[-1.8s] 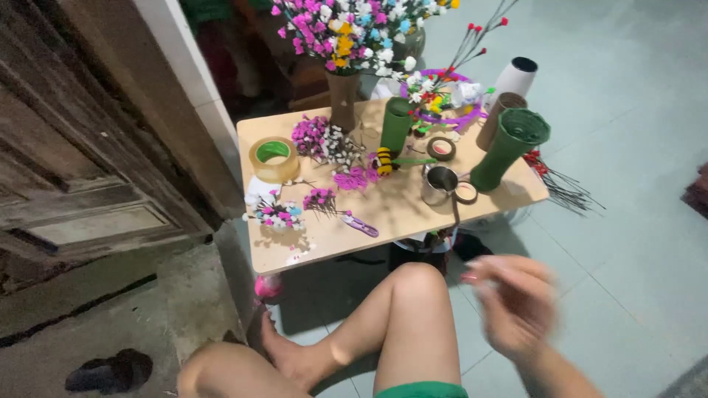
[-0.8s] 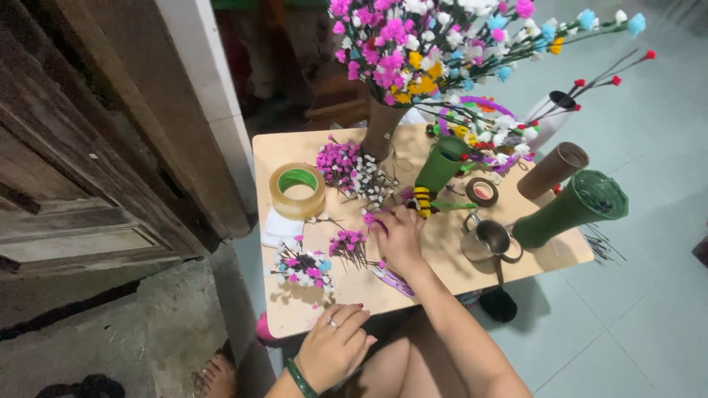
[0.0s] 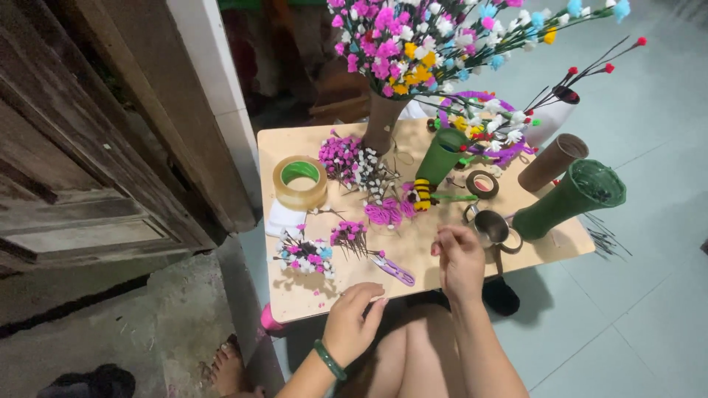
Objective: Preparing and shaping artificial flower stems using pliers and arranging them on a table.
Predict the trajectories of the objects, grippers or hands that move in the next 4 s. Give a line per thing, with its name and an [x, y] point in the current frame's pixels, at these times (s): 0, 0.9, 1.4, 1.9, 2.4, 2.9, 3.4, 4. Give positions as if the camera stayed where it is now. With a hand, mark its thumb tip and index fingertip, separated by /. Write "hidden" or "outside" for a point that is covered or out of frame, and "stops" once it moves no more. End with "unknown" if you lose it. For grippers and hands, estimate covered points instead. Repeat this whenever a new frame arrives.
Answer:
purple thread snips: [393, 270] [393, 270] [393, 270] [393, 270] [393, 270] [393, 270] [387, 269] [424, 325]
thin pale wire: [414, 234] [382, 306] [378, 321] [397, 342] [417, 393] [377, 325] [370, 353] hidden
left hand: [381, 303]/[381, 292] [374, 308]/[379, 310] [373, 327]/[376, 328] [386, 340]/[389, 345] [401, 389]/[406, 391] [364, 331]/[375, 326] [366, 319]/[370, 315] [369, 327]/[371, 322]
right hand: [446, 236]/[446, 230] [396, 309]/[394, 302] [385, 323]/[381, 315] [405, 348]/[407, 348] outside/[437, 396] [403, 307]/[406, 309] [391, 280]/[396, 264] [432, 340]/[425, 317]

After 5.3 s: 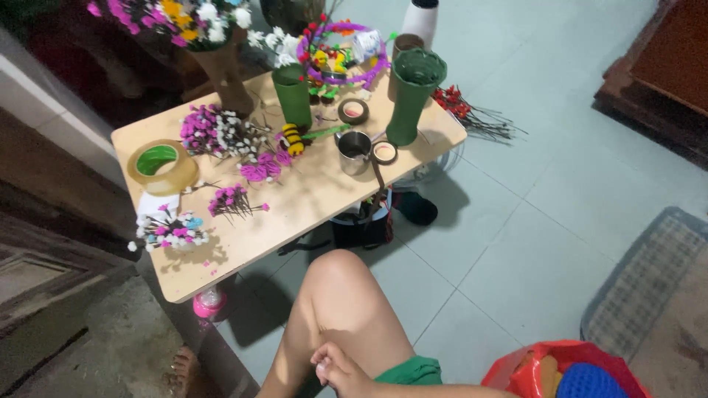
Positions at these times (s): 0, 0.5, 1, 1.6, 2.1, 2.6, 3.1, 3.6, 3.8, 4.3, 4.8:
purple thread snips: hidden [330, 308] [289, 278] [289, 261] [290, 262] [286, 259] [295, 260] [326, 232] [318, 202] [327, 208] [327, 208]
thin pale wire: hidden hidden hidden [293, 301] [291, 315] [289, 314] [291, 318] [281, 288] [284, 293] [278, 263] [281, 267]
right hand: [323, 363]/[316, 363] [322, 320]/[318, 300] [287, 287]/[283, 271] [287, 271]/[285, 254] [289, 267]/[289, 253] [289, 265]/[288, 253] [299, 267]/[297, 259] [322, 236]/[324, 218] [318, 209]/[317, 192] [278, 260]/[277, 256] [284, 265]/[281, 262]

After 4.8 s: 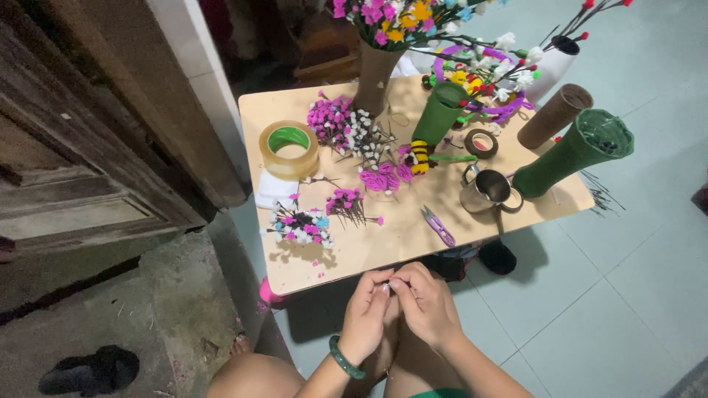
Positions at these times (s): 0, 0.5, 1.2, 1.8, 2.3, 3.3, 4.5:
black pliers: hidden hidden hidden hidden hidden [447, 316] [437, 258]
thin pale wire: [387, 285] [402, 305] [395, 389] [341, 365] [334, 361] hidden hidden
left hand: [384, 292]/[393, 276] [400, 319]/[407, 304] [386, 397]/[390, 385] [341, 344]/[349, 333] [338, 315]/[344, 303] [242, 285]/[227, 280] [299, 280]/[271, 267]
right hand: [396, 286]/[393, 282] [409, 308]/[400, 311] [408, 383]/[409, 392] [361, 288]/[362, 282] [369, 288]/[363, 272] [444, 307]/[433, 294] [432, 248]/[418, 235]

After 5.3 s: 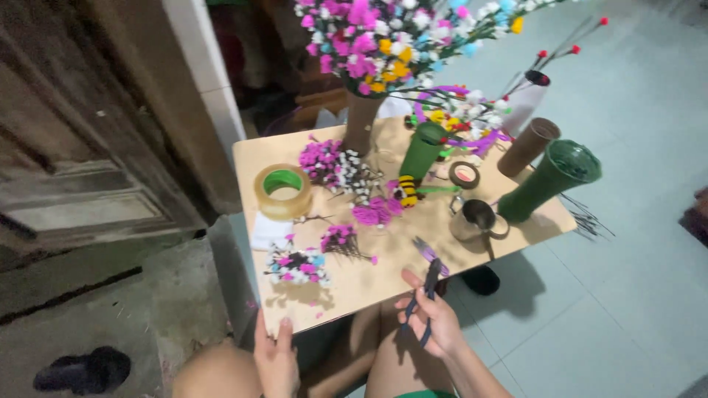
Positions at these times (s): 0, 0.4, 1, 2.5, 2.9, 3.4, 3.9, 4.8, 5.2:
black pliers: [424, 296] [422, 317] [502, 261] [498, 294] [409, 303] [392, 302] [389, 316] [416, 336] [453, 367]
thin pale wire: hidden hidden hidden hidden [371, 291] [377, 361] [371, 380] [374, 370] [409, 347]
left hand: [285, 325]/[267, 308] [276, 321]/[263, 303] [286, 323]/[265, 301] [284, 352]/[275, 347] [364, 291]/[370, 286] [366, 296]/[372, 291] [364, 314]/[369, 304] [375, 315]/[384, 305] [396, 349]/[404, 341]
right hand: [420, 289]/[403, 274] [419, 302]/[409, 292] [516, 242]/[505, 245] [512, 272]/[508, 275] [411, 316]/[411, 323] [392, 316]/[399, 319] [386, 332]/[387, 324] [422, 337]/[430, 343] [462, 380]/[474, 394]

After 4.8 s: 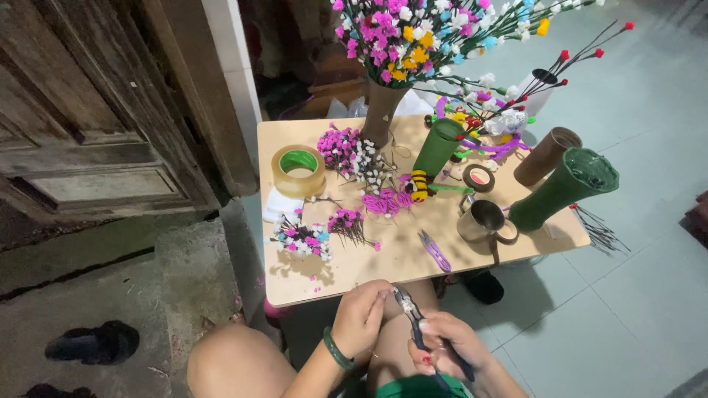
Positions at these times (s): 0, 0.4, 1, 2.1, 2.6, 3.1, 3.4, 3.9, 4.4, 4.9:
black pliers: [419, 324] [453, 357] [435, 324] [414, 308] [421, 302] [410, 293] [409, 294] [468, 241] [418, 262] [423, 286]
thin pale wire: [376, 349] [412, 329] [395, 320] [369, 364] [370, 362] [375, 358] [376, 353] [368, 347] [364, 328] [375, 292]
left hand: [381, 299]/[391, 289] [399, 330]/[408, 323] [381, 335]/[385, 332] [377, 307]/[390, 300] [373, 302]/[388, 294] [373, 298]/[385, 284] [372, 294]/[386, 279] [362, 286]/[376, 275] [357, 276]/[369, 270] [375, 293]/[381, 266]
right hand: [425, 325]/[431, 332] [460, 370]/[471, 384] [442, 343]/[455, 342] [415, 322]/[427, 328] [421, 319]/[435, 329] [408, 307]/[416, 305] [409, 306]/[415, 305] [455, 261]/[458, 268] [424, 279]/[431, 272] [426, 300]/[422, 304]

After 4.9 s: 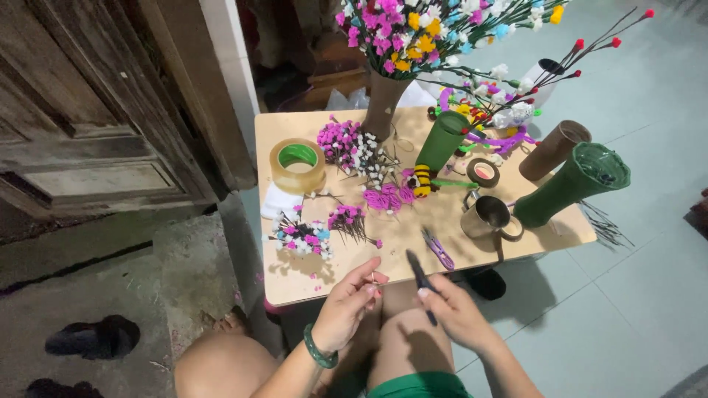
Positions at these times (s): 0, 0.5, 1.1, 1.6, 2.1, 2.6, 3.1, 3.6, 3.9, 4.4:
black pliers: [421, 281] [409, 295] [397, 284] [395, 288] [405, 294] [412, 288] [412, 299] [418, 295] [428, 286] [405, 295]
thin pale wire: [372, 287] [369, 312] [372, 280] [374, 279] [381, 274] [388, 278] [387, 274] [380, 297] hidden hidden
left hand: [372, 289]/[378, 261] [371, 283]/[379, 269] [366, 282]/[377, 273] [369, 282]/[380, 275] [376, 281]/[386, 272] [377, 289]/[386, 272] [379, 282]/[385, 270] [380, 280]/[389, 288] [377, 284]/[381, 278] [384, 301]/[384, 270]
right hand: [424, 295]/[420, 299] [407, 311]/[420, 320] [395, 302]/[408, 306] [394, 303]/[400, 304] [409, 308]/[415, 322] [411, 305]/[428, 317] [417, 314]/[431, 328] [419, 312]/[437, 320] [422, 308]/[435, 319] [405, 320]/[407, 328]

